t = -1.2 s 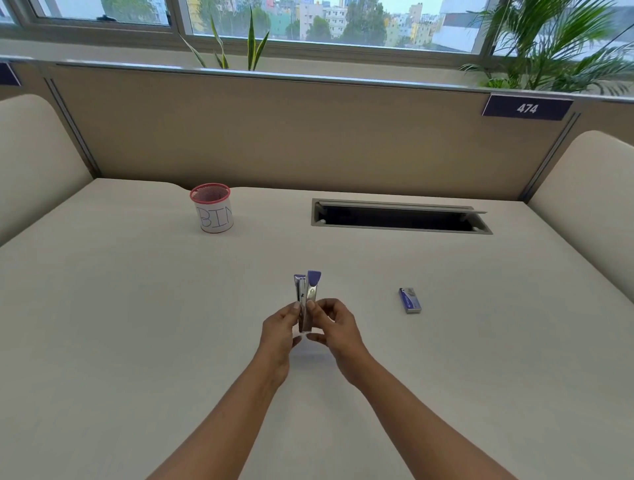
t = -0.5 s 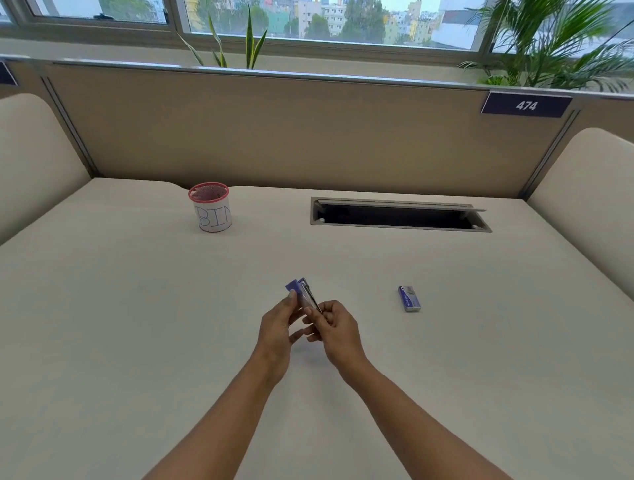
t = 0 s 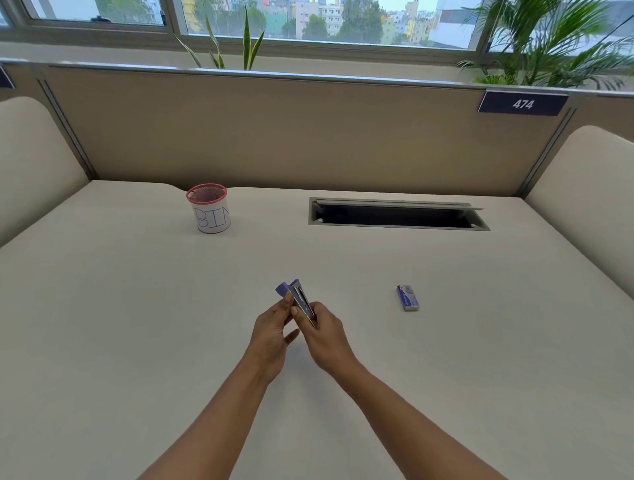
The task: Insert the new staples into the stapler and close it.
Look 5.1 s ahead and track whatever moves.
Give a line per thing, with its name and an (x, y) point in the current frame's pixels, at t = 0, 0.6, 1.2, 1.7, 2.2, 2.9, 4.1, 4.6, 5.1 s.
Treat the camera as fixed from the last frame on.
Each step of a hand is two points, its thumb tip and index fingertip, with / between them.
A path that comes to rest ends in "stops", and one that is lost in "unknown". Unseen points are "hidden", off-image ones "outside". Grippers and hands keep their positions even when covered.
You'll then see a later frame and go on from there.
left hand: (293, 292)/(308, 293) (296, 295)/(319, 293) (299, 295)/(322, 300) (299, 294)/(323, 302) (302, 295)/(326, 296) (296, 292)/(322, 301) (297, 290)/(319, 299) (298, 293)/(321, 294) (300, 299)/(317, 297)

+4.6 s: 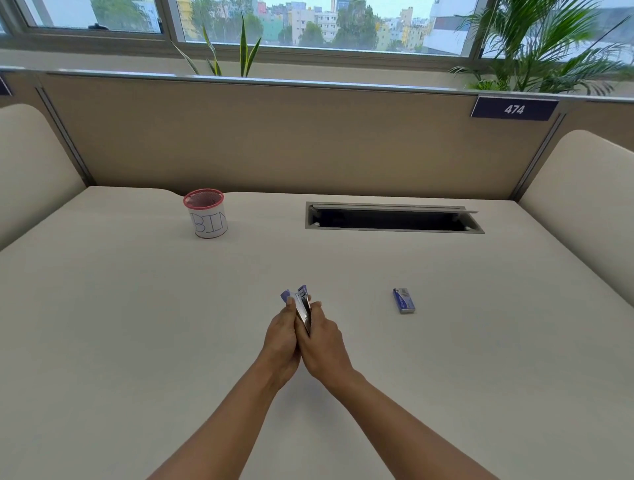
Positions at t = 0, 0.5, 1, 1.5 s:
small blue and silver stapler: (301, 308) (303, 312) (301, 314) (322, 308)
left hand: (294, 297)/(318, 297) (296, 302)/(313, 300) (293, 306)/(307, 306) (285, 316)/(281, 305)
right hand: (295, 311)/(302, 315) (296, 316)/(299, 319) (301, 319)/(304, 323) (323, 316)/(326, 321)

